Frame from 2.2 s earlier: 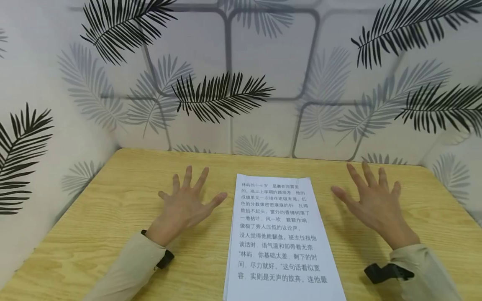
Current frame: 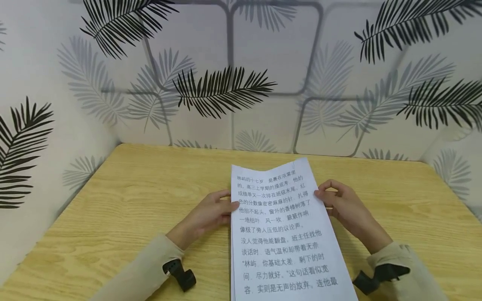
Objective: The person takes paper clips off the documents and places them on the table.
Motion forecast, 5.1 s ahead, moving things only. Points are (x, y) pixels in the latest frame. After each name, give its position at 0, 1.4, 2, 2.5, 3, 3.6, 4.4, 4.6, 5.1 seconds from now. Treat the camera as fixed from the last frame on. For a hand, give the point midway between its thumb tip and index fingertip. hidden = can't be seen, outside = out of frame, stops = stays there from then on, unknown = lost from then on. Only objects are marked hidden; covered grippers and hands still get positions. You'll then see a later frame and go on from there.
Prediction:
stack of printed white documents: (283, 230) (283, 213) (272, 229) (284, 232) (278, 242) (279, 227) stops
small metal paper clip: hidden (268, 133) (263, 145) hidden hidden hidden hidden hidden hidden
left hand: (243, 195) (261, 158) (254, 173) (257, 184) (245, 198) (236, 185) stops
right hand: (311, 189) (336, 140) (264, 145) (266, 154) (262, 156) (283, 143) (293, 142) (304, 142) (343, 154)

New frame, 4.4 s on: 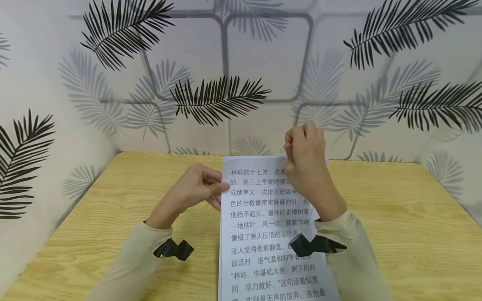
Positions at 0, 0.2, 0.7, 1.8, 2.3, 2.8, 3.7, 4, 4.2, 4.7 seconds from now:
small metal paper clip: hidden hidden hidden (340, 179) (335, 185) hidden hidden hidden (342, 207) (342, 207)
right hand: (287, 147) (298, 147) (337, 156) (335, 173) (330, 178) (335, 187) unknown

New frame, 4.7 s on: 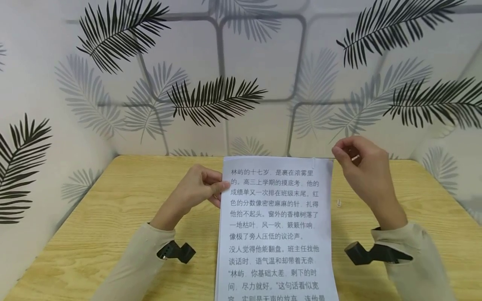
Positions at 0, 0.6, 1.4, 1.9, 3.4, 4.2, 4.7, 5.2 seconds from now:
small metal paper clip: (314, 162) (315, 164) (314, 169) hidden hidden hidden (332, 200) (331, 202)
right hand: (328, 150) (312, 161) (312, 168) (318, 171) (324, 157) (327, 165) (329, 191) (321, 184)

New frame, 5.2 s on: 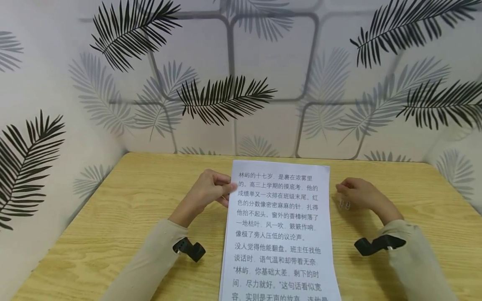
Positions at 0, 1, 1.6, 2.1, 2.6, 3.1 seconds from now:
left hand: (240, 184) (237, 178) (238, 187) (238, 190) (237, 196) (236, 198)
right hand: (330, 186) (308, 192) (304, 191) (302, 194) (301, 204) (306, 208)

